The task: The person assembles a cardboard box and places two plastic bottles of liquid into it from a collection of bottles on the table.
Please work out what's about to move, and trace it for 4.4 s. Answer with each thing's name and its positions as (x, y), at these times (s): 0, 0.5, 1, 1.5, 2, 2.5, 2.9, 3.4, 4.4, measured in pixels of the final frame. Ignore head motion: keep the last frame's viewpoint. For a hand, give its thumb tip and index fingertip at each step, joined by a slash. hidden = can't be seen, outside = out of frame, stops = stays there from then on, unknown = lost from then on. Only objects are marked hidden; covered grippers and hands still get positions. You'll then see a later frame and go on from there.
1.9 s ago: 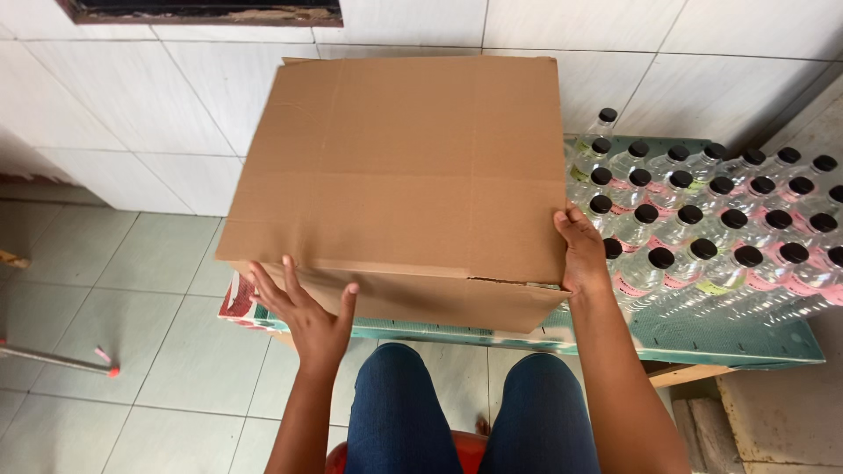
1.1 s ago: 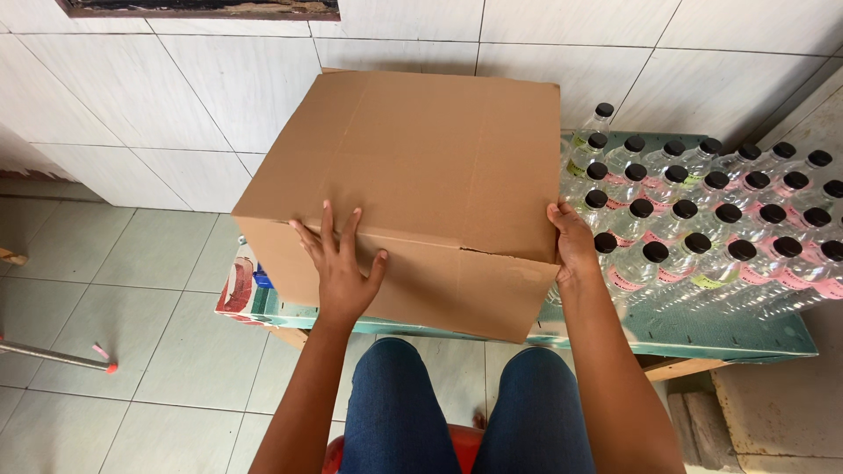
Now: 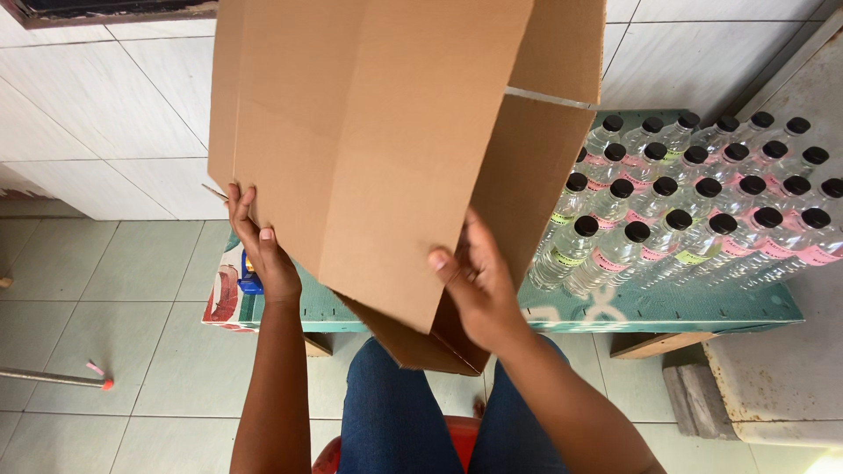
brown cardboard box: (395, 165) (187, 188) (369, 176) (403, 166) (330, 188) (399, 180) (395, 174) (472, 180) (435, 178)
left hand: (269, 228)/(251, 188) (292, 220)/(264, 174) (321, 220)/(296, 164) (369, 292)/(334, 216) (288, 300)/(286, 287) (318, 294)/(323, 295) (313, 295)/(322, 297) (343, 298)/(336, 268) (340, 309)/(347, 299)
right hand: (442, 255)/(452, 195) (392, 349)/(351, 319) (401, 320)/(388, 285) (373, 342)/(367, 305) (434, 290)/(418, 269) (464, 282)/(456, 253) (493, 266)/(486, 242) (468, 281)/(481, 271) (421, 209)/(433, 180)

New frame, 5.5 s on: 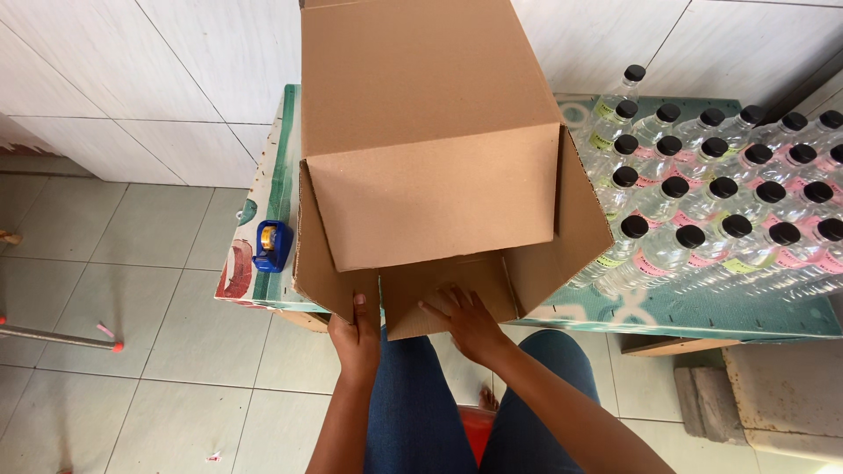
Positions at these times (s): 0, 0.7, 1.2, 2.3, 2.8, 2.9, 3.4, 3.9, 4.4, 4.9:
brown cardboard box: (441, 165) (476, 151) (476, 153) (462, 156) (463, 160) (465, 159) (463, 159) (476, 152) (463, 142) (455, 147)
left hand: (360, 296)/(364, 292) (370, 297)/(375, 285) (372, 297)/(372, 279) (390, 293)/(306, 259) (382, 183)/(404, 98) (382, 180)/(406, 97) (377, 169)/(403, 101) (336, 95)/(396, 126) (306, 140)/(372, 133) (307, 137)/(366, 132)
right hand: (453, 335)/(420, 301) (442, 269)/(418, 271) (450, 262)/(426, 288) (432, 258)/(418, 224) (439, 262)/(420, 232) (424, 287)/(419, 248) (453, 316)/(430, 299) (443, 246)/(436, 240) (439, 286)/(442, 301) (436, 258)/(417, 240)

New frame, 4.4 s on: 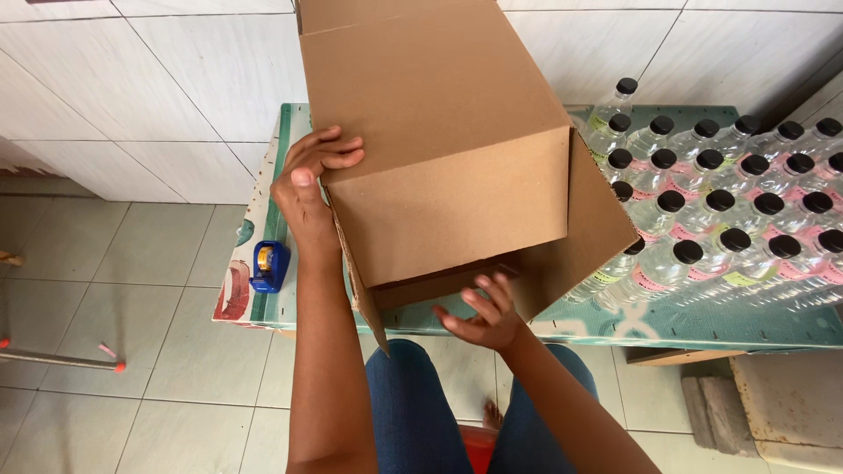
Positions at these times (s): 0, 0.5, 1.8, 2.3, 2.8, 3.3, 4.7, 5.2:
brown cardboard box: (454, 165) (447, 169) (427, 161) (417, 161) (411, 157) (403, 153) (434, 220) (448, 189)
left hand: (293, 174)/(362, 160) (294, 170)/(355, 159) (330, 159)/(331, 174) (317, 151)/(331, 171) (313, 151)/(331, 167) (313, 151)/(330, 167) (342, 385)/(345, 335) (401, 342)/(363, 317)
right hand: (437, 305)/(439, 323) (433, 276)/(413, 259) (444, 253)/(417, 225) (622, 281)/(657, 232) (556, 220)/(525, 116) (482, 181)/(524, 93) (509, 367)/(543, 382) (481, 351)/(496, 335)

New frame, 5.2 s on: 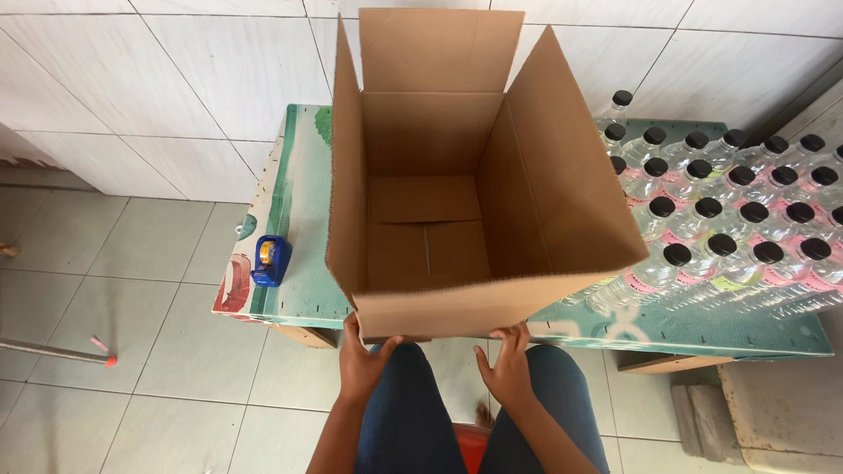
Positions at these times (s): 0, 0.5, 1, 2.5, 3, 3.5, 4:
brown cardboard box: (448, 191) (432, 178) (400, 179) (415, 180) (446, 200) (450, 203) (447, 215)
left hand: (399, 338)/(362, 313) (391, 316)/(354, 291) (230, 259)/(178, 227) (325, 270)/(336, 215) (359, 283)/(374, 234) (418, 185)/(426, 123) (437, 118)/(410, 122)
right hand: (476, 349)/(491, 334) (480, 333)/(482, 311) (566, 297)/(577, 299) (453, 286)/(470, 264) (486, 313)/(524, 314) (501, 325)/(536, 326) (532, 298)/(531, 326)

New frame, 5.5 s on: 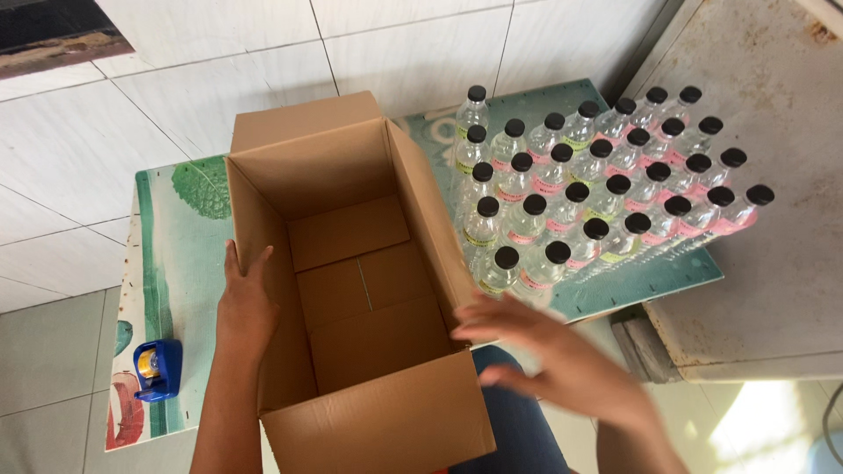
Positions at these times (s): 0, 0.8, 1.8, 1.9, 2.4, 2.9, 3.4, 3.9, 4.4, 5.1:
brown cardboard box: (349, 270) (340, 280) (319, 292) (318, 290) (317, 282) (313, 280) (307, 299) (312, 297) (294, 334) (294, 334)
clear plastic bottle with green label and black cap: (493, 274) (493, 274) (493, 274) (493, 274) (493, 274) (493, 274) (499, 291) (572, 389) (439, 366) (420, 412)
left hand: (261, 311)/(268, 250) (248, 300)/(238, 247) (224, 351)/(199, 288) (221, 346)/(198, 286) (230, 344)/(199, 290) (226, 332)/(174, 295) (393, 396)/(383, 357) (405, 389)/(399, 361) outside/(428, 372) outside/(458, 426)
right hand: (482, 378)/(456, 336) (455, 355)/(460, 305) (412, 311)/(426, 300) (400, 277)/(417, 293) (396, 254)/(412, 259) (504, 263)/(509, 236) (497, 284)/(501, 261) (635, 377)/(642, 340) (483, 293)/(450, 250) (483, 291)/(366, 303)

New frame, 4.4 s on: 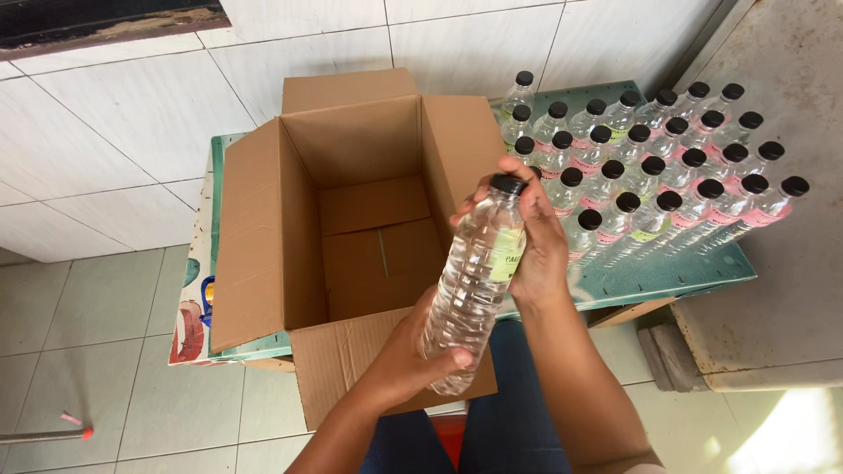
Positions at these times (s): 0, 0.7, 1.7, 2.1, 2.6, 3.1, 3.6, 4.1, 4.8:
clear plastic bottle with green label and black cap: (477, 283) (453, 334) (443, 331) (447, 329) (462, 319) (464, 337) (472, 345) (463, 296) (460, 320)
left hand: (472, 353)/(466, 289) (422, 379)/(487, 342) (414, 349)/(478, 363) (417, 350)/(481, 359) (455, 359)/(461, 314) (439, 366)/(486, 355) (457, 374)/(476, 333) (471, 357)/(436, 295) (434, 353)/(459, 306)
right hand: (526, 196)/(499, 168) (528, 186)/(428, 201) (483, 279)/(442, 245) (478, 277)/(448, 245) (537, 229)/(472, 197) (529, 236)/(439, 247) (480, 240)/(473, 265) (527, 249)/(474, 204) (530, 241)/(482, 244)

